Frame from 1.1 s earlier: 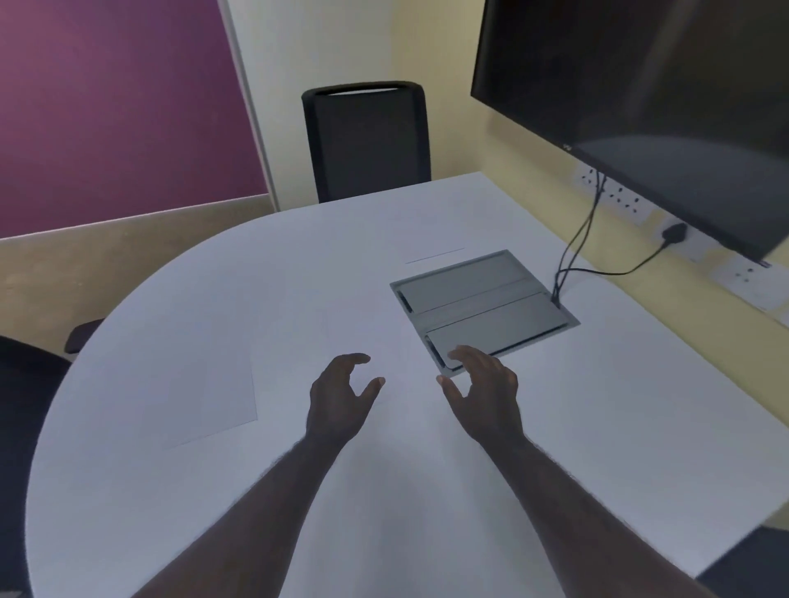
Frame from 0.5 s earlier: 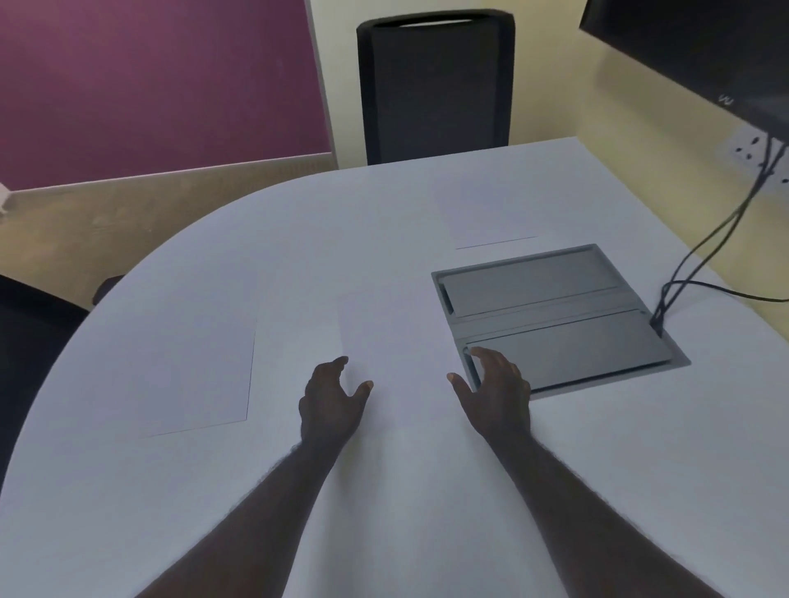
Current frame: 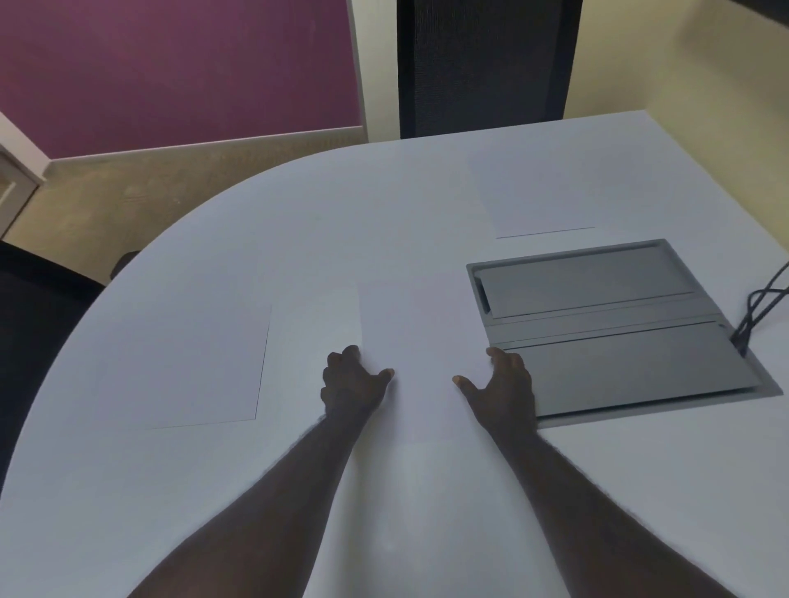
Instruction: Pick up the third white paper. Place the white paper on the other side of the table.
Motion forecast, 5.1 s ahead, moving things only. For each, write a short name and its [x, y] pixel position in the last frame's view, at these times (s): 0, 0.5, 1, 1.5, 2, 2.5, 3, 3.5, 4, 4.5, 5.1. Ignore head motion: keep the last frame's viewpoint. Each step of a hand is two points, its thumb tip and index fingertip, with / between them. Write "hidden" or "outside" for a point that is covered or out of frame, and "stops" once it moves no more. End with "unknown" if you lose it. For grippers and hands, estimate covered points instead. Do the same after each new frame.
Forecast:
white sheet of paper: [423, 358] [426, 357] [425, 347] [425, 347] [415, 340] [300, 501] hidden hidden hidden hidden hidden
left hand: [390, 370]/[358, 355] [389, 346]/[361, 348] [370, 346]/[377, 352] [365, 349]/[372, 358] [334, 340]/[347, 340] [154, 436]/[189, 431] unknown
right hand: [458, 378]/[490, 353] [453, 382]/[494, 351] [468, 352]/[489, 339] [484, 337]/[482, 350] [498, 310]/[495, 334] [509, 377]/[486, 394] unknown

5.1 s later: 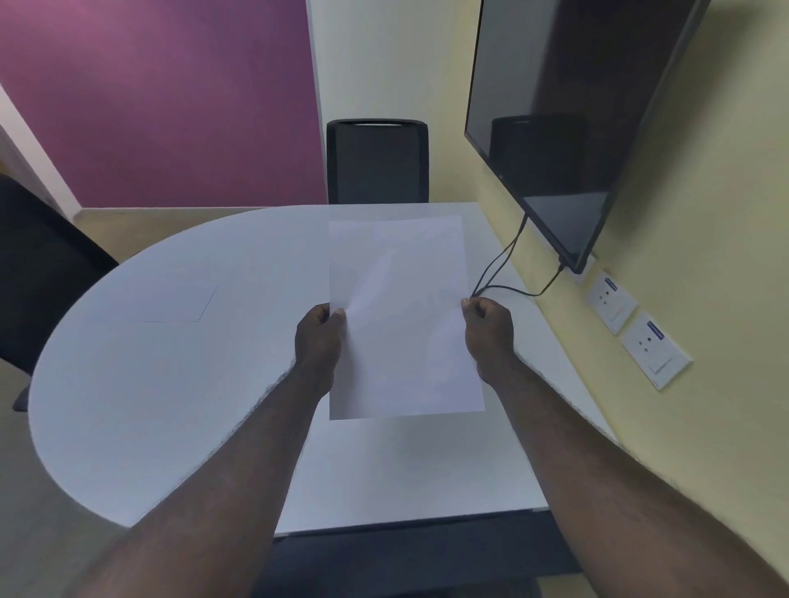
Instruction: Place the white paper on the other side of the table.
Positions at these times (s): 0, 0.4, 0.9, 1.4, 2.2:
white sheet of paper: [402, 316] [406, 343] [413, 372] [412, 392] [412, 411]
left hand: [339, 314]/[348, 312] [348, 342]/[355, 341] [363, 368]/[369, 368] [365, 388]/[370, 389] [369, 408]/[365, 403]
right hand: [466, 300]/[464, 316] [460, 333]/[466, 349] [461, 361]/[456, 373] [456, 383]/[458, 393] [444, 405]/[456, 404]

